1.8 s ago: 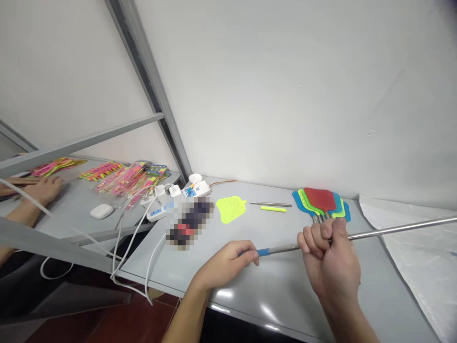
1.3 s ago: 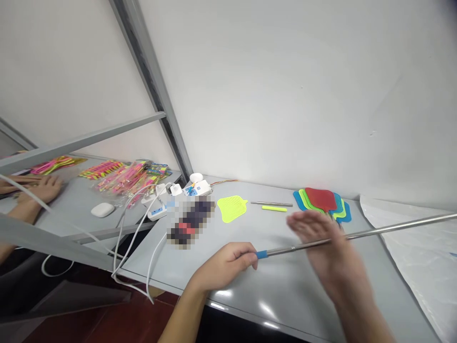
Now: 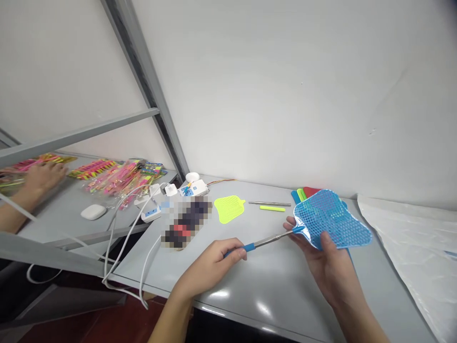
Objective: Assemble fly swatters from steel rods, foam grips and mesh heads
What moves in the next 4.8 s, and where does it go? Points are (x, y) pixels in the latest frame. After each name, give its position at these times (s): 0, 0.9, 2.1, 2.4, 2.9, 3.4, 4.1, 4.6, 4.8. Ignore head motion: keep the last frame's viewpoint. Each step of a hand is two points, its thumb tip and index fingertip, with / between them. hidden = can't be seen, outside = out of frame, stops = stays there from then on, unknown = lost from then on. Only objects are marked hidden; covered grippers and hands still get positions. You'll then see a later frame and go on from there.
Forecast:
blue telescopic fly swatter: (296, 230) (381, 220) (338, 221) (335, 224) stops
telescopic steel rod: (270, 203) (270, 203) (270, 203) (265, 203) (265, 197) (261, 201) (241, 222) (229, 223) (218, 222)
neon yellow foam grip: (272, 208) (272, 208) (272, 208) (271, 218) (239, 232) (245, 233) (231, 249) (219, 262) (213, 267)
left hand: (244, 248)/(247, 261) (364, 261)/(365, 263) (264, 210)/(266, 206) (263, 220)/(264, 221) (235, 224)/(236, 225) (247, 237)/(249, 235) (239, 236)/(247, 240) (224, 238)/(230, 240) (212, 233)/(220, 239)
right hand: (323, 229)/(306, 213) (364, 233)/(352, 239) (343, 220)/(338, 223) (271, 204)/(268, 202) (265, 200)/(265, 201) (256, 184)/(263, 210) (248, 187)/(242, 205) (235, 193)/(222, 209) (225, 203)/(230, 193)

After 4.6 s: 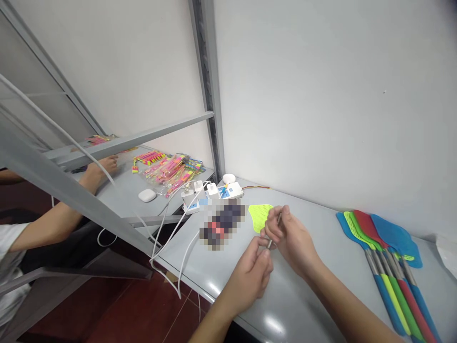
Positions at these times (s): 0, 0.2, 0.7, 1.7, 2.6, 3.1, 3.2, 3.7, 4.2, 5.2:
neon yellow mesh swatter head: (259, 216) (262, 217) (277, 208) (334, 209) (402, 231) outside (451, 251) outside (423, 266) (368, 235)
telescopic steel rod: (274, 233) (258, 228) (257, 230) (309, 250) (351, 257) (390, 283) (395, 286) (372, 312) (359, 302) (335, 274)
left hand: (269, 249)/(274, 253) (255, 240)/(261, 248) (257, 238)/(261, 253) (300, 261)/(305, 276) (337, 265)/(340, 281) (378, 293)/(378, 307) (380, 299)/(377, 310) (351, 320)/(352, 332) (341, 307)/(339, 319) (324, 277)/(319, 298)
right hand: (289, 204)/(272, 217) (265, 210)/(269, 200) (284, 200)/(285, 206) (350, 226)/(341, 222) (411, 251)/(410, 248) outside outside outside (437, 304)/(417, 332) (358, 249)/(378, 280)

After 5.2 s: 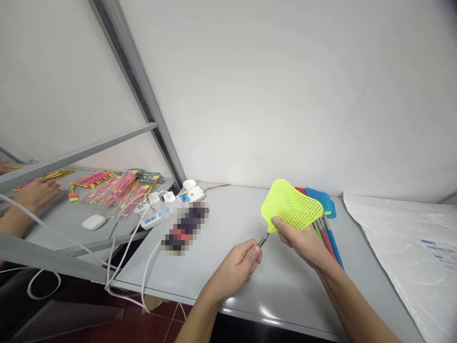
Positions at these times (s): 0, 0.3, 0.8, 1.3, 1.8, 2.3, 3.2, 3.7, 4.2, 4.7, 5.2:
neon yellow mesh swatter head: (289, 206) (279, 200) (284, 204) (334, 200) (381, 194) (411, 190) outside outside outside outside hidden
telescopic steel rod: (263, 240) (263, 236) (265, 246) (288, 247) (312, 240) (316, 228) (333, 233) (334, 220) (359, 224) (364, 219) (354, 225)
neon yellow foam grip: hidden (246, 285) (243, 296) (235, 321) hidden hidden hidden hidden hidden hidden (238, 254)
left hand: (259, 246)/(259, 263) (260, 241)/(267, 254) (268, 242)/(271, 257) (280, 261)/(277, 281) (289, 261)/(285, 279) (271, 252)/(260, 268) (248, 266)/(236, 283) (260, 253)/(251, 267) (248, 263)/(237, 277) (259, 259)/(252, 273) (227, 256)/(227, 267)
right hand: (275, 217)/(289, 234) (266, 218)/(270, 233) (276, 219)/(274, 226) (295, 228)/(290, 242) (296, 245)/(287, 254) (324, 218)/(313, 221) (326, 227)/(319, 232) (296, 230)/(288, 236) (342, 221)/(331, 226) (296, 236)/(289, 241) (320, 227)/(314, 231)

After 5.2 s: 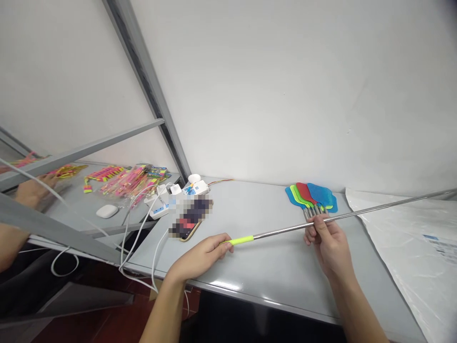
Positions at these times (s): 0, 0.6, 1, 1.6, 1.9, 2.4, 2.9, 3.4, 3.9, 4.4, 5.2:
neon yellow mesh swatter head: hidden hidden hidden hidden (447, 212) (365, 208) (313, 211) (297, 188) (325, 167) (320, 179) (300, 187)
telescopic steel rod: (350, 214) (353, 233) (355, 236) (359, 236) (333, 228) (288, 225) (268, 224) (281, 230) (331, 193) (328, 202) (307, 208)
neon yellow foam grip: (239, 241) (239, 242) (240, 243) (244, 240) (241, 237) (241, 236) (242, 233) (269, 264) (337, 226) (338, 231) (298, 237)
left hand: (230, 243)/(230, 253) (230, 240)/(228, 254) (232, 238)/(231, 255) (237, 234)/(233, 252) (235, 235)/(232, 251) (234, 236)/(230, 252) (234, 234)/(230, 250) (277, 270)/(271, 280) (345, 222)/(342, 237) (312, 213)/(308, 221) (301, 230)/(304, 217)
right hand: (318, 217)/(313, 222) (306, 223)/(297, 236) (297, 222)/(276, 213) (302, 223)/(275, 209) (316, 215)/(291, 206) (327, 215)/(306, 206) (320, 210)/(322, 197) (284, 217)/(270, 217) (338, 212)/(328, 217) (336, 218)/(333, 229) (302, 222)/(306, 208)

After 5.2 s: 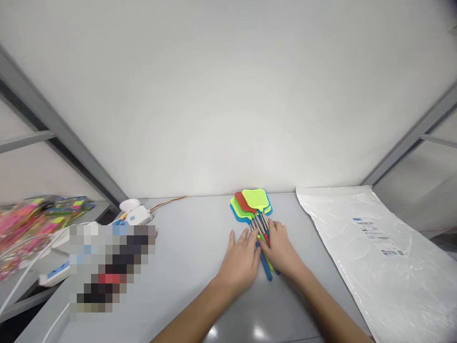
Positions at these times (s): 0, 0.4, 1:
neon yellow mesh swatter head: (255, 198) (181, 222) (180, 213)
telescopic steel rod: (264, 220) (210, 239) (211, 215)
neon yellow foam grip: (256, 258) (234, 270) (229, 217)
bunch of multicolored fly swatters: (258, 226) (204, 249) (206, 224)
left hand: (259, 248)/(261, 231) (218, 264)/(216, 235) (225, 229)/(216, 210)
right hand: (261, 237)/(264, 219) (218, 257)/(208, 238) (230, 236)/(226, 212)

